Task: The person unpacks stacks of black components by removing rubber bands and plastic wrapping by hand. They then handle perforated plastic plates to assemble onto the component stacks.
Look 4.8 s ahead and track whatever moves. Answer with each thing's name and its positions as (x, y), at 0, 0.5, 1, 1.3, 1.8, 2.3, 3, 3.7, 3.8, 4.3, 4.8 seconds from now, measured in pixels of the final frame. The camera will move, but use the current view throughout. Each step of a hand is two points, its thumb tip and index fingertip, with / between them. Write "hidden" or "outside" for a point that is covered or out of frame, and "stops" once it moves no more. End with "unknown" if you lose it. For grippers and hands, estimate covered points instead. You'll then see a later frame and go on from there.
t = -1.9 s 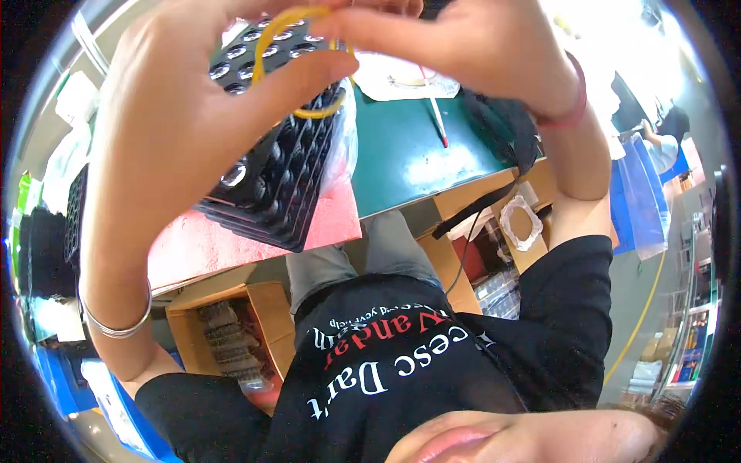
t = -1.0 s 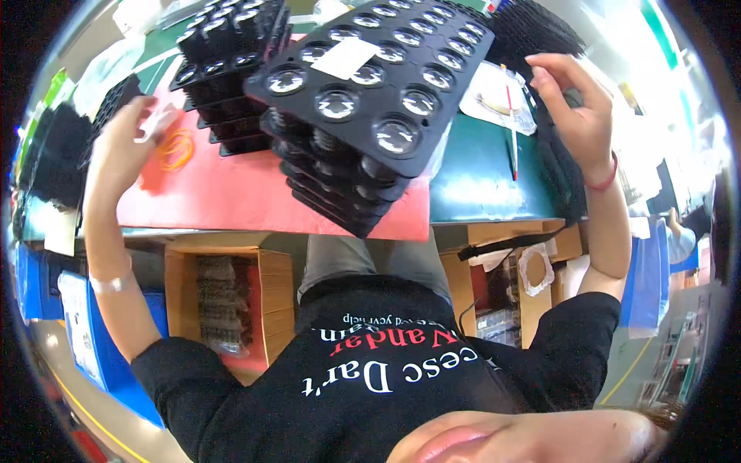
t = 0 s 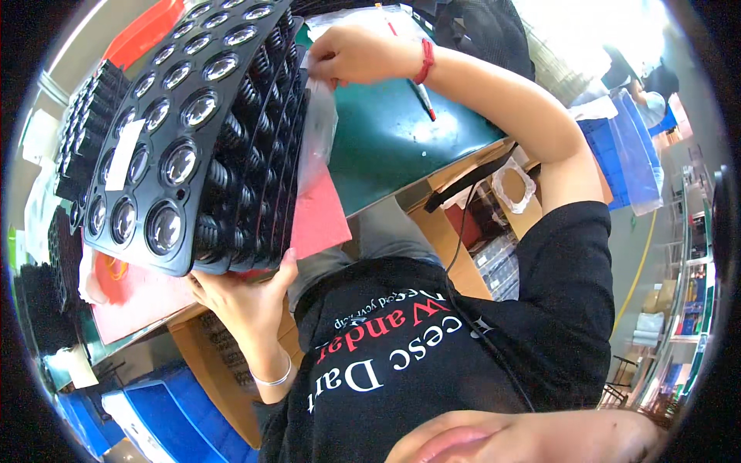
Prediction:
stack of black lens components: (214, 150) (197, 167) (191, 163) (193, 168) (197, 150) (196, 152) (190, 155) (197, 137) (200, 128) (200, 123) (233, 146)
clear plastic bag: (317, 127) (305, 96) (292, 51) (279, 19) outside outside (414, 276) (423, 269) (424, 264) (428, 267) (400, 260)
yellow rubber band: hidden hidden hidden hidden hidden hidden (500, 302) (504, 269) (502, 260) (497, 240) (488, 268)
black perforated plate: (171, 122) (146, 135) (145, 135) (154, 141) (159, 128) (157, 128) (137, 133) (144, 116) (150, 103) (137, 102) (154, 55)
small white label: (124, 155) (102, 178) (104, 197) (111, 202) (120, 186) (119, 177) (101, 176) (116, 130) (120, 118) (112, 122) hidden
left hand: (281, 254)/(192, 242) (263, 265)/(191, 247) (260, 259)/(189, 252) (270, 260)/(197, 248) (270, 261)/(187, 252) (221, 272)/(177, 242) (211, 265)/(177, 246) (251, 230)/(186, 218) (252, 219)/(190, 211) (249, 213)/(189, 210) (350, 317)/(283, 244)
right hand: (309, 74)/(322, 78) (297, 50)/(308, 56) (300, 9)/(298, 20) outside outside unknown

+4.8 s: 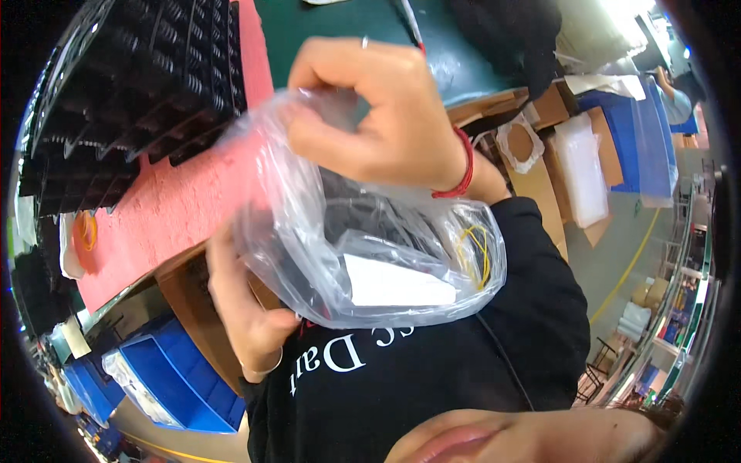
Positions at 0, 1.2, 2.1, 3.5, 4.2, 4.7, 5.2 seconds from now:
stack of black lens components: (145, 75) (145, 75) (145, 75) (145, 75) (214, 37) (235, 35) (232, 14)
clear plastic bag: (359, 237) (300, 193) (160, 317) (86, 192) (33, 215) stops
yellow rubber band: (474, 255) (366, 236) (417, 255) outside hidden hidden hidden
left hand: (287, 308)/(232, 208) (217, 243)/(225, 197) (91, 374)/(77, 346) (82, 212)/(69, 209) (230, 238)/(203, 218) (251, 235)/(225, 194) (254, 217)/(229, 182)
right hand: (301, 114)/(309, 105) (392, 255)/(377, 232) (429, 294)/(426, 281) unknown

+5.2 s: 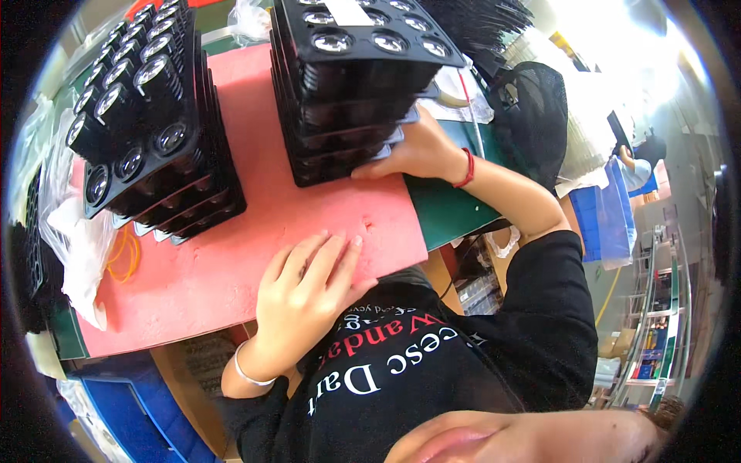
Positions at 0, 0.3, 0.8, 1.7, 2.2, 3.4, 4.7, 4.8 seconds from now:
stack of black lens components: (353, 87) (352, 75) (357, 58) stops
black perforated plate: (368, 21) (362, 9) outside outside (275, 222) (338, 232) (300, 244) (300, 243)
small white label: (348, 12) (344, 7) (342, 3) outside hidden hidden (410, 95) (410, 95)
left hand: (361, 280)/(351, 246) (365, 270)/(365, 229) (359, 269)/(359, 231) (360, 270)/(352, 231) (361, 331)/(346, 186) (431, 328)/(387, 199) (336, 219)/(390, 212) (337, 218)/(389, 213)
right hand: (364, 166)/(360, 119) (378, 149)/(381, 82) outside outside (382, 319)/(471, 227) (446, 317)/(441, 307) (423, 86)/(418, 80) (422, 87)/(417, 81)

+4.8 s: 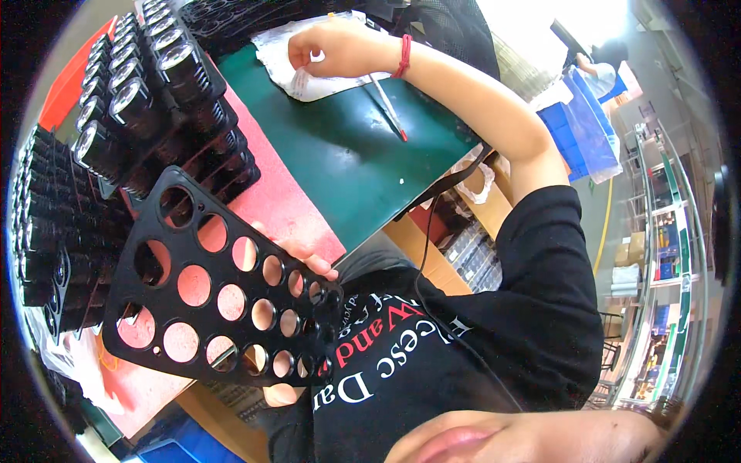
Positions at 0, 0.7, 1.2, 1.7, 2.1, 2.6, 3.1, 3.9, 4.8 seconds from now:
left hand: (233, 263)/(288, 235) (240, 253)/(302, 244) (241, 255)/(309, 246) (246, 258)/(311, 247) (248, 261)/(312, 249) (251, 263)/(311, 250) (256, 263)/(315, 250) (260, 260)/(315, 249) (258, 267)/(315, 247)
right hand: (307, 68)/(300, 64) (301, 78)/(301, 63) (299, 71)/(298, 60) (299, 72)/(299, 60) (302, 83)/(302, 69) (300, 85)/(299, 75) (307, 81)/(291, 44) (324, 80)/(310, 88) (320, 78)/(310, 81)

